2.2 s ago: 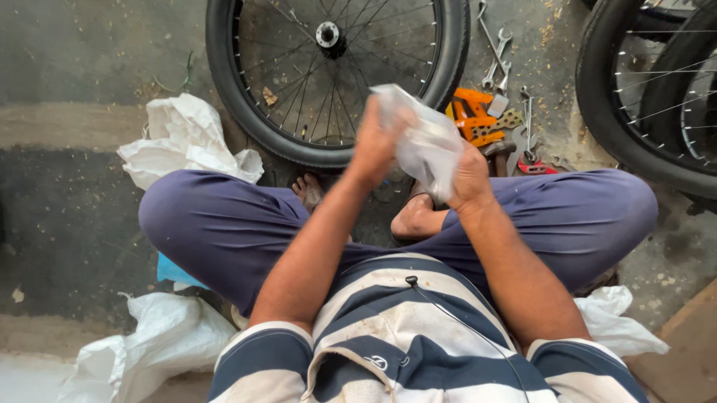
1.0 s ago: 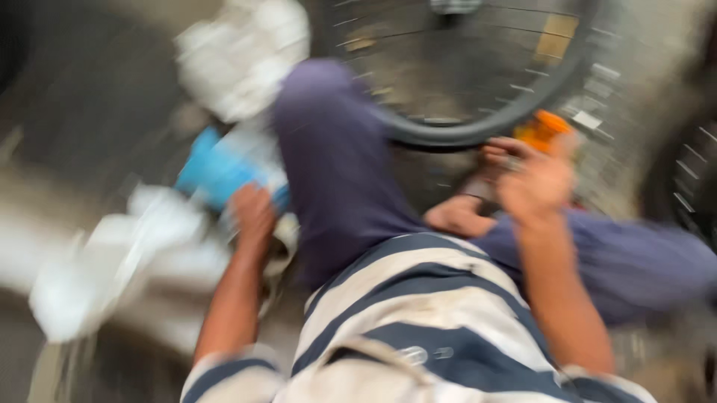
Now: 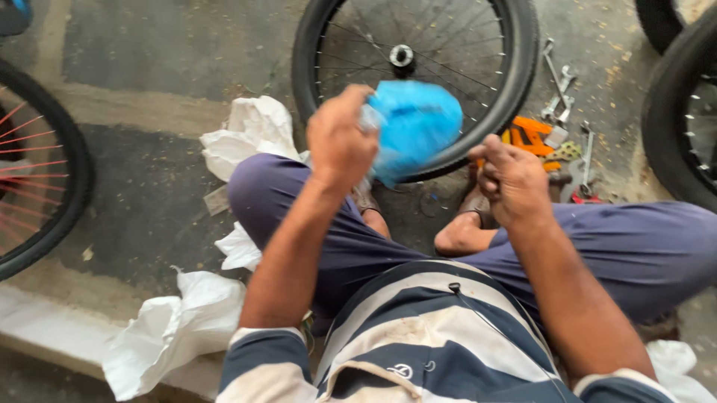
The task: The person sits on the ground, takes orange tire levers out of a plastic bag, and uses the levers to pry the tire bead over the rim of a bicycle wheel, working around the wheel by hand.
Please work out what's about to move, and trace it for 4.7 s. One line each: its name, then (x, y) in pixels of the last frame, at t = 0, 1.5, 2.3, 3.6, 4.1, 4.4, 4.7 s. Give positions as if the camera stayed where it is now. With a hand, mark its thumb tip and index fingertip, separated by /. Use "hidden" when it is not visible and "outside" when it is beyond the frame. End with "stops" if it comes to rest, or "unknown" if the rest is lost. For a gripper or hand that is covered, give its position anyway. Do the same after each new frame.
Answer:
blue plastic bag: (412, 125) (438, 202) (437, 207) (439, 212) (446, 204) (435, 206) (435, 202)
left hand: (370, 121)/(370, 93) (432, 207)/(444, 203) (421, 208)/(424, 198) (422, 207)/(417, 198) (438, 225)/(448, 211) (430, 224)/(427, 225) (430, 221)/(430, 213)
right hand: (494, 141)/(479, 158) (456, 200)/(452, 207) (434, 230)/(441, 233) (453, 223)/(454, 232) (449, 224)/(453, 229) (441, 235)/(447, 239) (440, 235)/(445, 239)

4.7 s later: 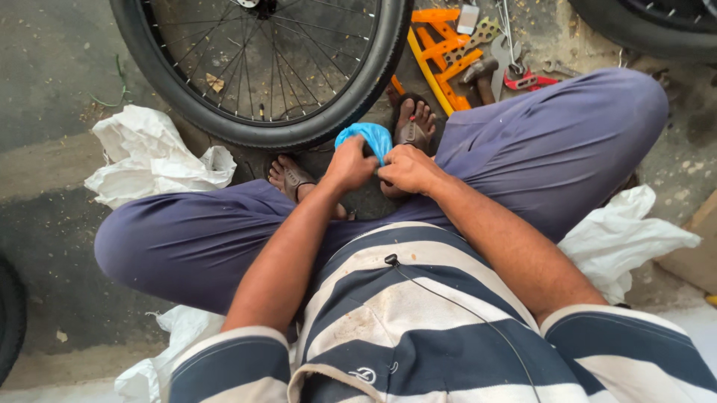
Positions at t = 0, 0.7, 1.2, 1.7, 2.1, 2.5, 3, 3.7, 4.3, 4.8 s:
blue plastic bag: (365, 140) (381, 137) (382, 132) (376, 130) (382, 148) (272, 79) (139, 274) (172, 301) stops
handful of small metal screws: hidden hidden hidden hidden hidden (412, 116) (401, 117) (384, 123) (382, 135) (392, 142)
left hand: (370, 160)/(367, 151) (381, 176)/(375, 108) (378, 160)/(364, 129) (386, 170)/(388, 159) (378, 151)/(386, 116) (246, 110)/(240, 92) (174, 256)/(156, 264) (239, 173)/(233, 155) (366, 115)/(361, 109) (385, 139)/(393, 124)
right hand: (383, 173)/(391, 174) (392, 144)/(397, 153) (398, 140)/(403, 147) (390, 158)/(399, 160) (387, 131)/(394, 146) (422, 87)/(405, 100) (458, 60)/(385, 94) (451, 64)/(367, 102) (440, 78)/(366, 110) (440, 82)/(361, 112)

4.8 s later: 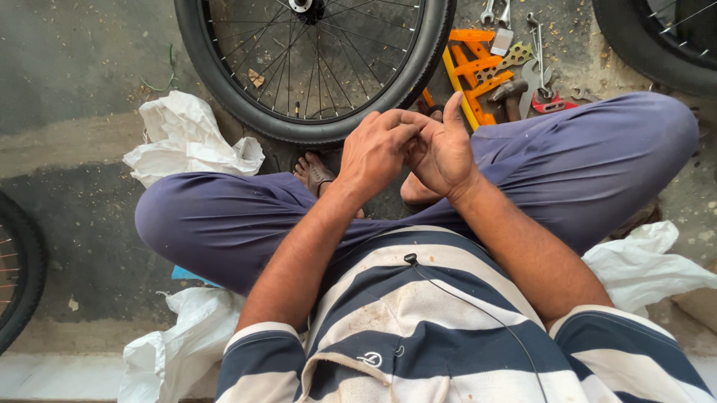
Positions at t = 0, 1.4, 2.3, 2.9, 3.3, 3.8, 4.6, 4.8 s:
handful of small metal screws: (412, 148) (401, 152) (415, 152) (410, 154) (410, 151) (415, 151) (412, 160) (412, 164)
left hand: (407, 143)/(415, 130) (388, 146)/(401, 137) (404, 155)/(412, 142) (391, 126)/(399, 118) (399, 142)/(405, 134) (402, 144)/(407, 142) (377, 119)/(380, 121) (374, 116)/(378, 115)
right hand: (464, 95)/(386, 117) (454, 100)/(385, 125) (460, 97)/(388, 128) (454, 98)/(387, 127) (460, 94)/(386, 124) (465, 95)/(387, 125) (413, 131)/(401, 145) (408, 138)/(401, 150)

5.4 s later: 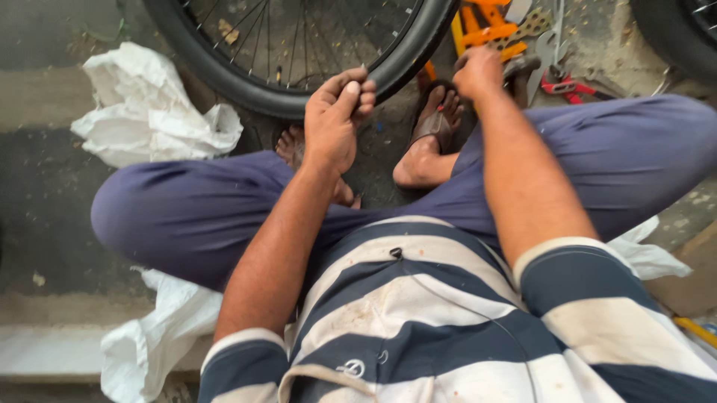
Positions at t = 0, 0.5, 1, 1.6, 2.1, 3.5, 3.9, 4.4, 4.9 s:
orange plastic lever: hidden hidden hidden hidden hidden hidden hidden (710, 32) outside
bicycle wheel with black tire and silver hub: (303, 11) (303, 11) (303, 11) (303, 11) (303, 11) outside outside stops
left hand: (354, 83)/(362, 74) (322, 57)/(369, 65) (343, 47)/(395, 43) (334, 83)/(349, 58) (287, 77)/(290, 60) (338, 103)/(344, 76) (349, 109)/(333, 53) (345, 91)/(351, 50) (343, 90)/(349, 44)
right hand: (460, 71)/(456, 62) (453, 74)/(455, 72) (426, 29)/(405, 41) (599, 231)/(568, 242) (505, 229)/(512, 230) (477, 55)/(480, 48) (502, 61)/(506, 55) (665, 33)/(675, 27) outside

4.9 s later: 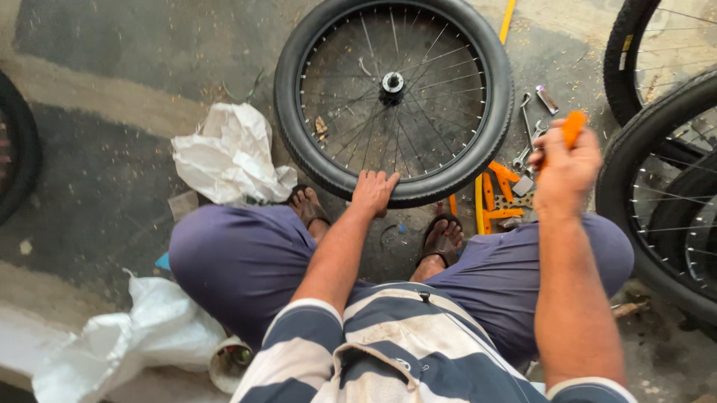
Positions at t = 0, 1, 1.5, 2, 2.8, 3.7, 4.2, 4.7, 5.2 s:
orange plastic lever: (572, 129) (510, 131) (510, 135) (506, 141) (490, 145) (465, 154) (451, 146) (463, 152) (446, 156)
bicycle wheel with black tire and silver hub: (392, 92) (389, 96) (391, 99) (393, 101) (392, 102) (386, 108) stops
left hand: (380, 203)/(397, 175) (382, 207)/(395, 173) (381, 221)/(391, 182) (390, 221)/(391, 187) (388, 217)/(388, 191) (464, 159)/(465, 158) (451, 153)/(455, 148) (452, 164)/(457, 152) (445, 157)/(451, 150)
right hand: (560, 124)/(567, 121) (498, 135)/(504, 124) (498, 138)/(501, 132) (496, 148)/(496, 138) (483, 155)/(496, 146) (472, 163)/(473, 153) (464, 170)/(467, 160) (474, 164)/(474, 140) (451, 177)/(465, 163)

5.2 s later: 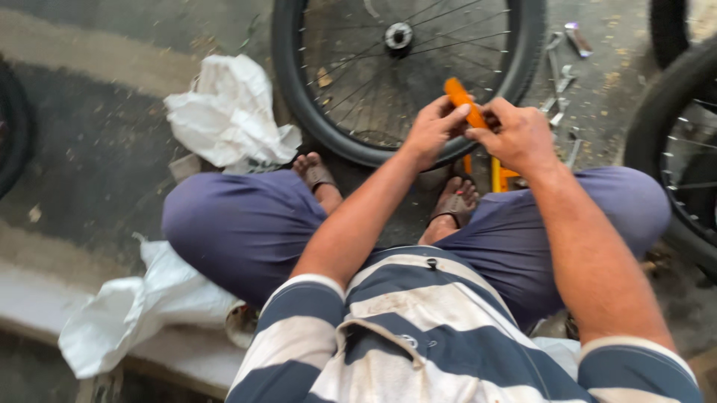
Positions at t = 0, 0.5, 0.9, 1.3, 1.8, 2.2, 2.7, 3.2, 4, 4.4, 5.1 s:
orange plastic lever: (465, 104) (466, 139) (427, 145) (415, 139) (423, 137) (413, 151) (418, 133) (408, 137) (414, 149) (415, 144) (402, 138)
left hand: (463, 106)/(469, 98) (451, 126)/(456, 125) (400, 143)/(396, 133) (405, 155)/(399, 144) (418, 151)/(418, 141) (415, 150)/(413, 141) (403, 151)/(395, 139) (400, 150)/(391, 136) (410, 168)/(406, 140) (412, 156)/(409, 136) (398, 156)/(399, 129)
right hand: (470, 128)/(486, 111) (476, 147)/(477, 136) (434, 159)/(441, 149) (419, 152)/(424, 140) (415, 156)/(418, 143) (429, 153)/(425, 140) (420, 149)/(428, 140) (418, 147)/(416, 134) (425, 156)/(423, 140) (438, 242)/(437, 236) (497, 172)/(506, 165)

